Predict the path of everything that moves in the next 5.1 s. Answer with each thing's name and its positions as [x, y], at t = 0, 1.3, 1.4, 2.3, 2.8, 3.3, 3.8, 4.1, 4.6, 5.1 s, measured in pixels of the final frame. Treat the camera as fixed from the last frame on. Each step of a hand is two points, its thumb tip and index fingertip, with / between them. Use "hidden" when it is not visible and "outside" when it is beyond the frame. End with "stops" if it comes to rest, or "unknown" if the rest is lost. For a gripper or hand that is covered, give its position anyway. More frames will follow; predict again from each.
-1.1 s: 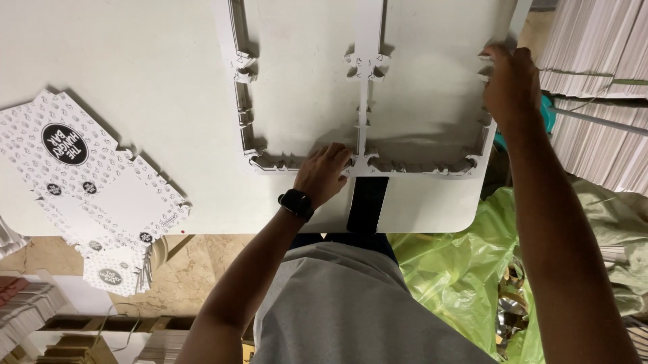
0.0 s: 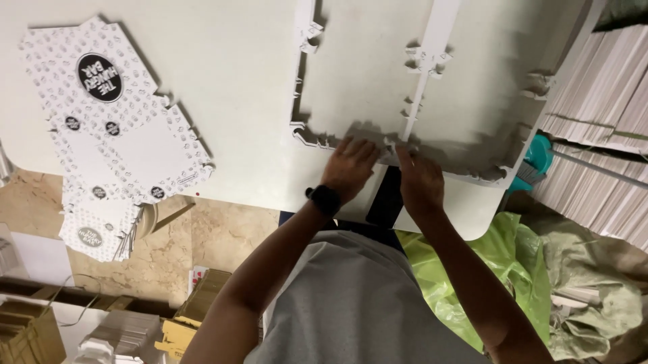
left hand: [367, 172]/[378, 151] [290, 147]/[294, 121] [291, 146]/[293, 121] [301, 57]/[303, 48] [305, 55]/[305, 51] outside [304, 5]/[292, 2] [307, 6]/[297, 2] [308, 6]/[298, 6] [311, 12]/[293, 1]
right hand: [403, 160]/[399, 146] [402, 164]/[398, 144] [401, 165]/[397, 142] [395, 165]/[394, 140] [397, 163]/[394, 137] [393, 165]/[394, 133] [400, 178]/[401, 144] [433, 149]/[433, 134] [570, 24]/[573, 23] [571, 35]/[576, 26]

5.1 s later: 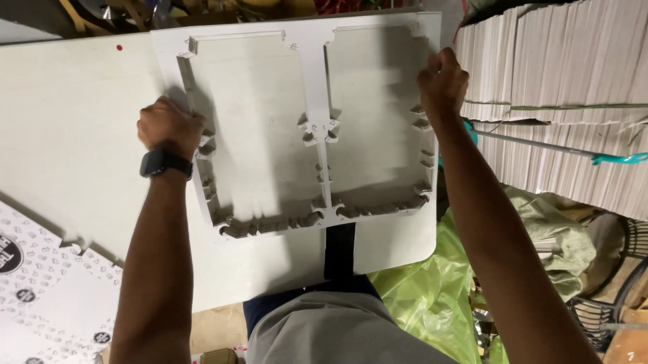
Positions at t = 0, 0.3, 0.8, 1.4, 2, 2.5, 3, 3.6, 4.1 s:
left hand: [199, 121]/[178, 116] [199, 116]/[176, 115] [315, 211]/[319, 192] [311, 224]/[316, 206] [307, 245]/[305, 205] [227, 260]/[213, 226] [217, 250]/[211, 212] [217, 244]/[221, 216] [218, 232]/[221, 205]
right hand: [433, 76]/[432, 69] [434, 76]/[433, 67] [337, 210]/[337, 206] [336, 216]/[334, 201] [340, 234]/[335, 194] [429, 180]/[437, 173] [431, 171]/[428, 156] [429, 166]/[424, 152] [430, 170]/[435, 137]

